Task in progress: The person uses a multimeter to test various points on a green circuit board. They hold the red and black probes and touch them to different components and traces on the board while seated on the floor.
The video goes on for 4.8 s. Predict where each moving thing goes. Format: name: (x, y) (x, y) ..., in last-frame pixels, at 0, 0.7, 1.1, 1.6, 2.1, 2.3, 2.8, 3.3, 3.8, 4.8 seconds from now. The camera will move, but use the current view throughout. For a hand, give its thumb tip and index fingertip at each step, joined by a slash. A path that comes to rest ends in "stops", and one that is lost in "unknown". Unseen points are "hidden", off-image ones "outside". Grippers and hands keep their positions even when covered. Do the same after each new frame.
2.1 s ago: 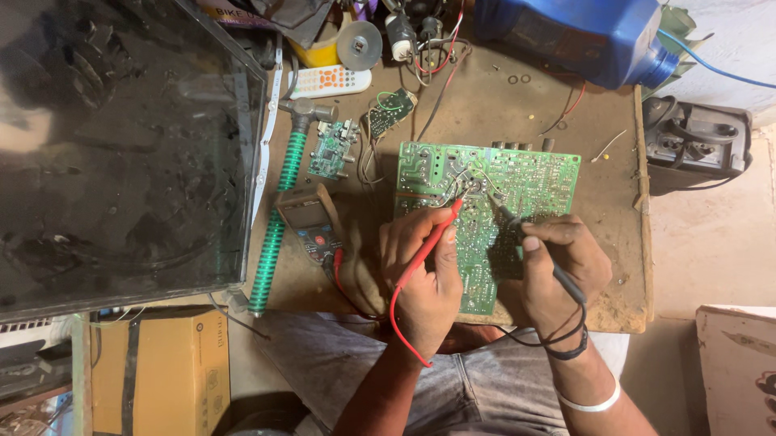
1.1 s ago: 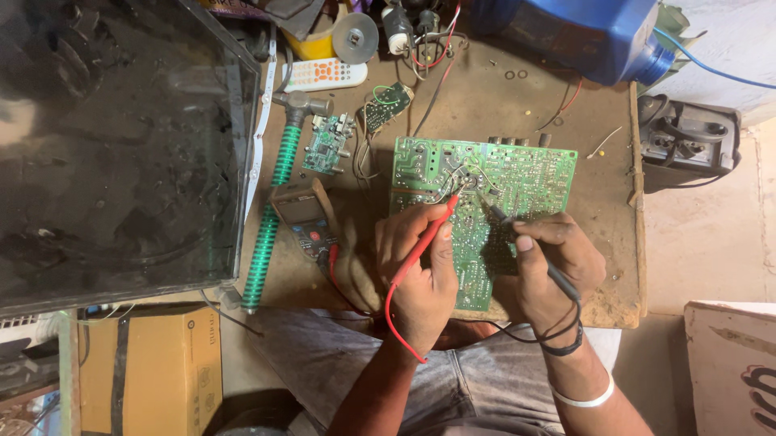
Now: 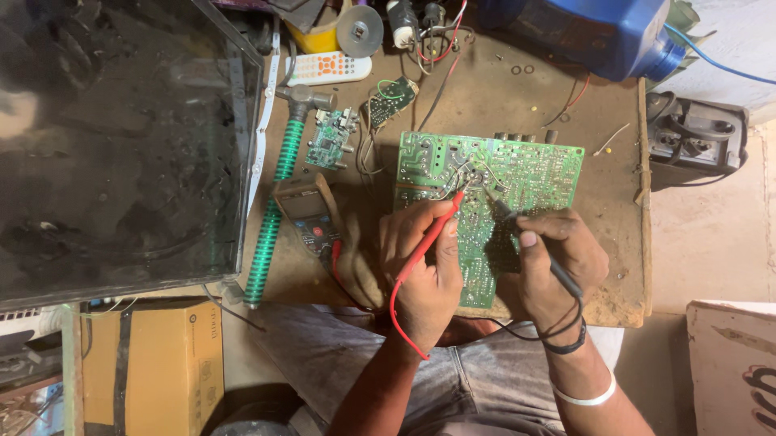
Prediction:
black multimeter probe: (537, 247) (533, 249) (531, 247) (527, 234) stops

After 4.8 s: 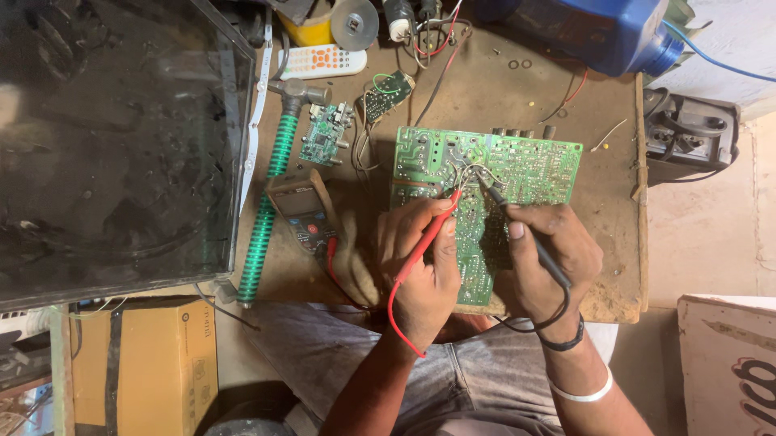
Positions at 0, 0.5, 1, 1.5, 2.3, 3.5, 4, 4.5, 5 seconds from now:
red multimeter probe: (428, 235) (426, 235) (425, 233) (416, 232) (412, 239) stops
black multimeter probe: (529, 235) (527, 233) (531, 235) (537, 265) (536, 259) (544, 265) (536, 261) (539, 264) (532, 262)
left hand: (450, 219)/(445, 203) (448, 218)/(443, 202) (445, 217)/(441, 201) (438, 219)/(431, 203) (441, 223)/(438, 221) stops
right hand: (517, 219)/(518, 207) (513, 219)/(515, 208) (519, 220)/(521, 214) (524, 244)/(522, 239) (505, 227)/(509, 224) (507, 228)/(508, 227) (504, 226)/(505, 225) (505, 228)/(506, 227) (497, 228)/(500, 225)

